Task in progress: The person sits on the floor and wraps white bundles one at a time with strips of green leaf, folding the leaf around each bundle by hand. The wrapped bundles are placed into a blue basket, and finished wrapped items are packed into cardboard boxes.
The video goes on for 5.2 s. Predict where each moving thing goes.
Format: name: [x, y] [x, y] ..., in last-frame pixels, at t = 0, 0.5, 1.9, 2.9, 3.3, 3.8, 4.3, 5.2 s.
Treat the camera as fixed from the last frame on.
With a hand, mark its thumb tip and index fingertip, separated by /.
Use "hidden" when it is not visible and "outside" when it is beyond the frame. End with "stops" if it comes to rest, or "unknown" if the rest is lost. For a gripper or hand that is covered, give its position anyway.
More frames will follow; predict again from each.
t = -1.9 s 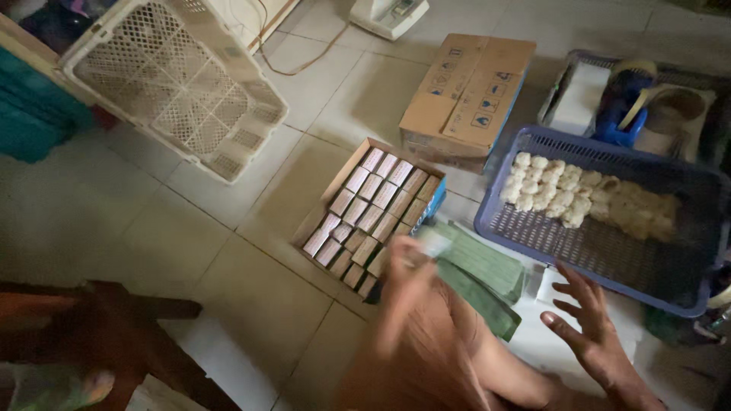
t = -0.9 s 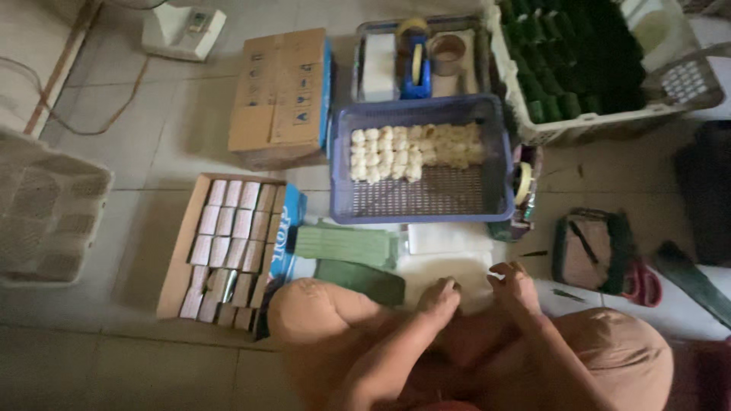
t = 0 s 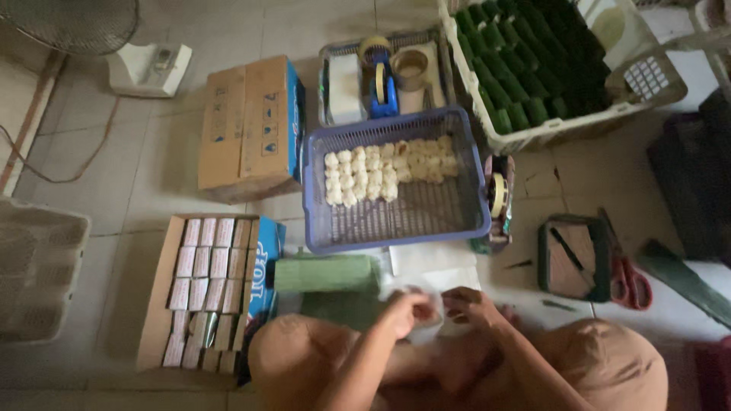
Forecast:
white food bundle: [389, 193] hidden [431, 245] [397, 266] [405, 265] [413, 280] [418, 286] [403, 290]
thin plastic wrapping sheet: [420, 311] [380, 186] [420, 241] [408, 244] [417, 254] [421, 277] [426, 282] [406, 281]
green leaf wrapper: [326, 274] [326, 274] [326, 274] [326, 274] [326, 274] [326, 274] [324, 273] [369, 294]
left hand: [429, 284]/[431, 281] [385, 177]/[384, 180] [413, 263]/[422, 236] [412, 276]/[393, 247] [420, 271]/[415, 253] [388, 265]/[380, 250] [295, 273]/[284, 252] [355, 261]/[384, 269]
right hand: [441, 294]/[434, 288] [442, 285]/[440, 279] [432, 258]/[438, 240] [412, 296]/[423, 260] [418, 287]/[432, 256] [420, 275]/[413, 266] [419, 291]/[417, 280] [411, 295]/[407, 280]

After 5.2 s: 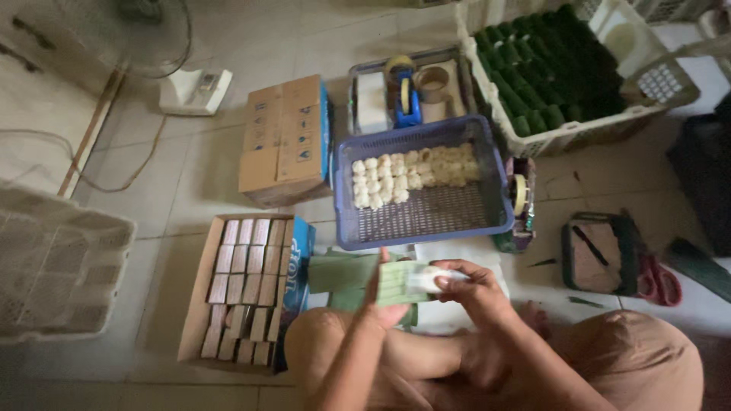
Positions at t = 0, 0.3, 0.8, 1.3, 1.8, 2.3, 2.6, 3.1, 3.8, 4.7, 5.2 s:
green leaf wrapper: [400, 282] [421, 287] [445, 260] [442, 276] [453, 286] [465, 257] [466, 259] [443, 270] [455, 277] [428, 283] [416, 294]
small clear plastic bag: hidden hidden hidden hidden [455, 253] [415, 249] [402, 265] [443, 270] [455, 277] [433, 285] [419, 294]
left hand: [387, 251]/[413, 260] [410, 262]/[442, 253] [446, 271]/[439, 252] [435, 276]/[429, 253] [449, 270]/[435, 262] [425, 253]/[416, 252] [407, 258]/[407, 259] [441, 271]/[429, 258] [458, 275]/[451, 265] [435, 280]/[424, 257] [422, 293]/[406, 262]
right hand: [441, 282]/[436, 269] [446, 286]/[449, 275] [454, 274]/[465, 251] [451, 281]/[454, 270] [456, 279]/[462, 270] [460, 248]/[468, 236] [463, 251]/[471, 246] [458, 269]/[461, 263] [485, 272]/[482, 265] [601, 241]/[604, 247] [452, 283]/[449, 270]

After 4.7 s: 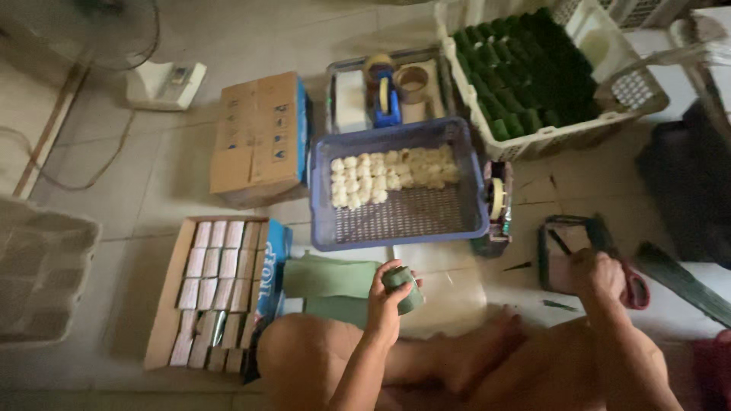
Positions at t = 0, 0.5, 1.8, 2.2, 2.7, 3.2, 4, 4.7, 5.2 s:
green leaf wrapper: [402, 289] [390, 300] [399, 290] [392, 287] [431, 295] [446, 279] [410, 275] [432, 285] [382, 291]
small clear plastic bag: [407, 291] [393, 300] [401, 291] [392, 287] [431, 295] [446, 279] [410, 275] [433, 285] [384, 290]
printed paper label: hidden [417, 289] [403, 287] [399, 284] hidden hidden hidden hidden [383, 286]
left hand: [410, 287]/[399, 263] [396, 300]/[380, 267] [407, 290]/[396, 265] [400, 288]/[390, 264] [419, 282]/[420, 282] [431, 268]/[431, 269] [412, 286]/[406, 284] [425, 292]/[419, 286] [381, 304]/[366, 281]
right hand: [572, 246]/[575, 251] [426, 290]/[423, 276] [418, 291]/[418, 283] [401, 314]/[403, 273] [458, 267]/[468, 244] [496, 231]/[496, 227] [490, 247]/[490, 246] [435, 297]/[439, 282] [394, 295]/[385, 260]

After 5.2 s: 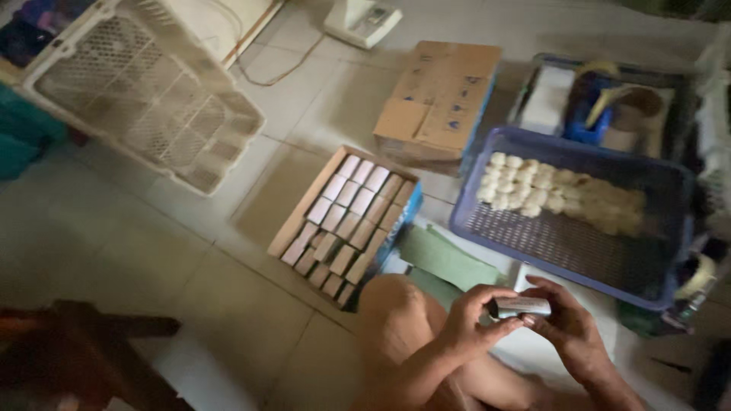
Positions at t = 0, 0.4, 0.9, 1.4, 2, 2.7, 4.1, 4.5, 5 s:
green leaf wrapper: [519, 308] [308, 234] [316, 237] stops
small clear plastic bag: [519, 308] [306, 233] hidden hidden hidden hidden hidden hidden hidden
printed paper label: [523, 305] [311, 231] [317, 236] [312, 242] stops
white food bundle: [531, 209] [531, 209] [531, 209] [531, 209] [531, 209] [531, 209] [585, 282] [557, 297] [525, 288]
thin plastic wrapping sheet: [548, 342] [548, 342] [548, 342] [548, 342] [540, 346] [483, 158] [570, 274] [566, 297] [535, 285]
left hand: [519, 322]/[511, 291] [318, 238]/[308, 231] [344, 247]/[319, 232] [518, 319]/[512, 315] [560, 364]/[544, 356] [492, 166]/[499, 154] [576, 275]/[574, 268] [550, 284]/[562, 272] [548, 301]/[526, 261]
right hand: [526, 319]/[527, 280] [492, 307]/[499, 272] [503, 319]/[508, 293] [607, 344]/[613, 336] [604, 343]/[608, 337] [580, 330]/[572, 327] [581, 306]/[608, 282] [556, 320]/[571, 297] [559, 309]/[579, 298]

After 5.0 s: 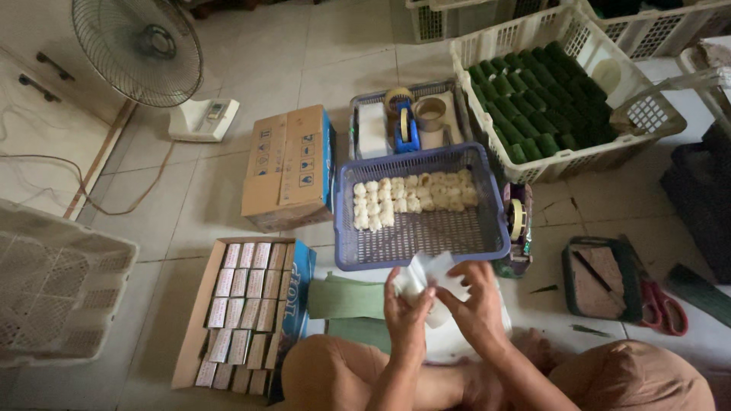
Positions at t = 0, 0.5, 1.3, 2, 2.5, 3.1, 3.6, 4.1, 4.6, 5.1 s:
white food bundle: [411, 289] [430, 285] [450, 304] [444, 303] [424, 308] hidden hidden hidden hidden hidden
thin plastic wrapping sheet: [425, 280] [432, 280] [448, 302] [439, 302] [423, 308] hidden hidden hidden hidden hidden
green leaf wrapper: [346, 299] [346, 299] [346, 299] [363, 304] [413, 314] [444, 285] [443, 306] [454, 317] [462, 286] [457, 283]
small clear plastic bag: hidden hidden hidden hidden hidden hidden hidden [452, 281] [423, 278] [428, 283]
left hand: [429, 291]/[402, 266] [444, 292]/[439, 276] [334, 304]/[320, 275] [362, 289]/[360, 291] [399, 291]/[427, 279] [445, 298]/[437, 279] [442, 306]/[438, 288] [436, 293]/[436, 292] [425, 269]/[417, 269] [427, 268]/[426, 272]
right hand: [441, 292]/[450, 275] [443, 305]/[447, 277] [451, 306]/[447, 295] [451, 305]/[451, 294] [436, 314]/[440, 300] [453, 302]/[465, 277] [454, 309]/[456, 293] [453, 313]/[461, 298] [457, 276]/[461, 263] [451, 274]/[458, 261]

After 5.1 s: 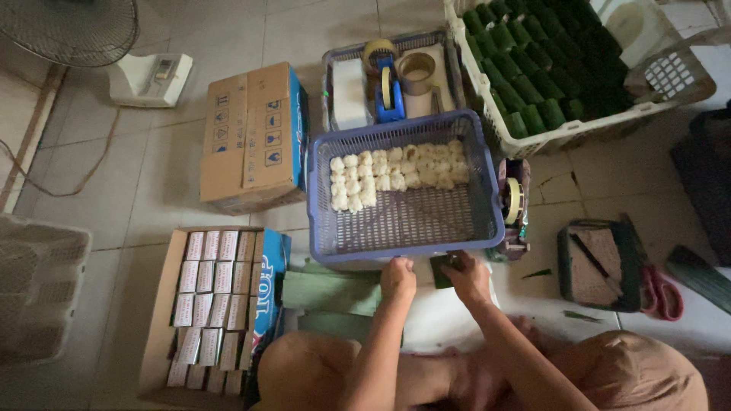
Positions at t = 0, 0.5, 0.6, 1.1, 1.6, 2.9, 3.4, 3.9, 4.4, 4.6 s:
green leaf wrapper: [444, 271] [437, 274] [422, 282] [432, 297] [429, 312] [408, 308] [410, 317] [413, 314] [416, 305] [414, 301]
small clear plastic bag: [413, 269] [350, 297] [368, 303] [433, 305] [435, 316] [416, 316] [413, 325] [417, 323] [420, 315] [419, 312]
printed paper label: hidden hidden hidden hidden hidden hidden [452, 310] [438, 304] [435, 304] [425, 310]
left hand: [412, 253]/[411, 257] [345, 288]/[344, 284] [358, 294]/[360, 295] [434, 306]/[427, 281] [439, 308]/[432, 290] [413, 306]/[401, 281] [409, 323]/[395, 287] [417, 320]/[401, 282] [423, 311]/[407, 275] [423, 310]/[406, 276]
right hand: [438, 261]/[446, 245] [432, 267]/[444, 257] [425, 280]/[434, 269] [450, 298]/[450, 292] [503, 284]/[501, 277] [604, 260]/[609, 266] [462, 302]/[459, 286] [444, 294]/[446, 284] [443, 292]/[444, 284] [435, 299]/[435, 291]

